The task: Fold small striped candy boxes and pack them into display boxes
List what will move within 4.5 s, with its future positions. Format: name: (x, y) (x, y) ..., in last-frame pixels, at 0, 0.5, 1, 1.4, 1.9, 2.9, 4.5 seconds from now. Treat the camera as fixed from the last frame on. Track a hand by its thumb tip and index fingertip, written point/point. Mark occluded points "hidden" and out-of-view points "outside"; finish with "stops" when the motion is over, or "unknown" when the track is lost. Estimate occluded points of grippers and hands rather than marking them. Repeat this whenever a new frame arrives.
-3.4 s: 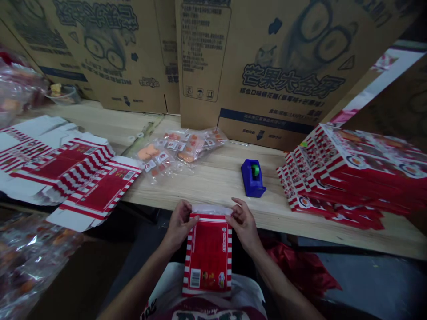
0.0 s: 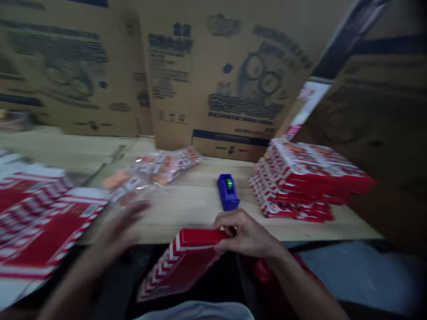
red striped candy box: (183, 262) (352, 138) (347, 143) (341, 148) (330, 157) stops
red striped candy box: (47, 236) (47, 236) (13, 254) (105, 260) (182, 223) (188, 249) (192, 282)
right hand: (215, 249)/(216, 240) (383, 160)/(383, 151) (259, 194)/(260, 189) (142, 233)/(142, 223) (185, 247)/(186, 224) (201, 230)/(200, 231) (207, 230)/(208, 231)

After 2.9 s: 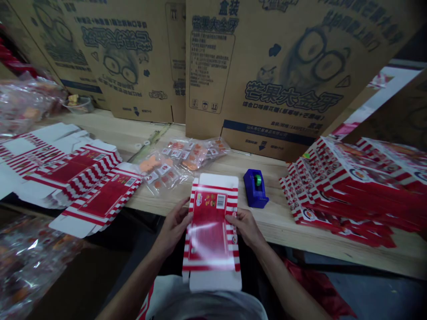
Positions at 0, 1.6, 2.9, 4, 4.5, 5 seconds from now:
red striped candy box: (213, 231) (214, 260) (212, 244) (184, 237) (182, 215) (176, 210)
clear bag of orange candy: (159, 172) (159, 172) (159, 172) (159, 172) (159, 172) (162, 150)
left hand: (194, 213)/(196, 198) (207, 217)/(206, 219) (203, 201)/(201, 199) (163, 201)/(164, 197) (184, 247)/(183, 202) (183, 236)/(181, 197)
right hand: (224, 217)/(222, 219) (229, 219)/(229, 220) (264, 205)/(262, 209) (205, 219)/(200, 213) (176, 164)/(176, 169) (171, 138)/(171, 141)

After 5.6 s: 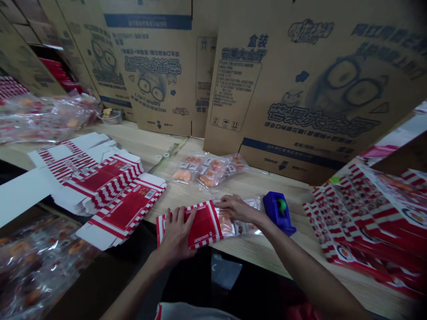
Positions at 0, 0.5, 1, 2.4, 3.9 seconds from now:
red striped candy box: (191, 226) (201, 230) (226, 274) (231, 308) (228, 302)
left hand: (192, 246)/(194, 209) (202, 253)/(202, 215) (214, 253)/(207, 224) (225, 251)/(222, 254) (230, 253)/(223, 249)
right hand: (222, 212)/(213, 210) (235, 212)/(231, 206) (248, 252)/(254, 240) (249, 255)/(252, 260) (291, 235)/(287, 236)

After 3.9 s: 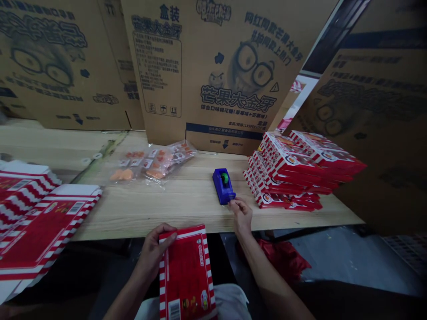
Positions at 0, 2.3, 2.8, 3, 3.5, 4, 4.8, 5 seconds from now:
red striped candy box: (186, 276) (299, 145) (291, 145) stops
red striped candy box: (40, 234) hidden (48, 228) (40, 234) (33, 227) (143, 204) (174, 213) (171, 248)
right hand: (232, 199)/(230, 201) (314, 162)/(310, 157) unknown

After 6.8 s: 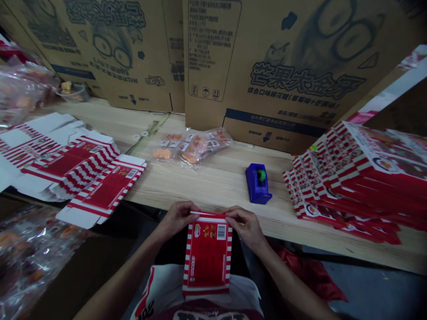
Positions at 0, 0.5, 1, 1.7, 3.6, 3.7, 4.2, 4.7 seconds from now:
red striped candy box: (208, 252) (213, 252) (212, 251) (185, 248) (168, 199) (169, 200) (170, 202) (172, 205)
clear bag of orange candy: (191, 147) (191, 147) (191, 147) (191, 147) (221, 184) (223, 189) (227, 190) (221, 196)
left hand: (201, 216)/(200, 216) (205, 216)/(206, 216) (207, 214)/(205, 208) (212, 207)/(210, 207) (175, 215)/(169, 182) (177, 217)/(172, 183) (177, 218)/(172, 186) (183, 221)/(180, 186)
right hand: (226, 218)/(225, 220) (270, 189)/(269, 192) (268, 202)/(266, 203) (213, 214)/(221, 215) (220, 159)/(212, 157) (221, 168)/(212, 166) (225, 169)/(217, 167) (206, 191)/(199, 185)

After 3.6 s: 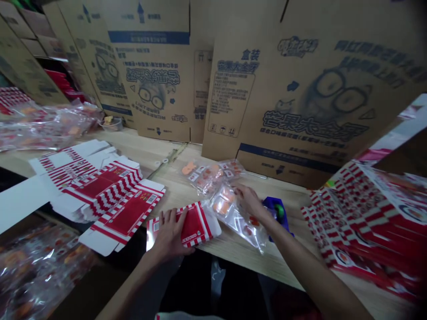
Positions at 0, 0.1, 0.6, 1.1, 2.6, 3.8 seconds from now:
red striped candy box: (183, 228) (184, 230) (185, 232) (187, 235) (197, 234) (226, 313)
clear bag of orange candy: (237, 216) (239, 221) (243, 223) (237, 229) hidden hidden
left hand: (190, 247)/(186, 209) (192, 250)/(188, 211) (191, 252)/(189, 214) (197, 255)/(196, 215) (209, 257)/(202, 215) (215, 260)/(212, 260)
right hand: (236, 190)/(228, 187) (237, 199)/(228, 196) (241, 200)/(233, 197) (222, 222)/(214, 215) (220, 240)/(230, 221) (240, 262)/(235, 259)

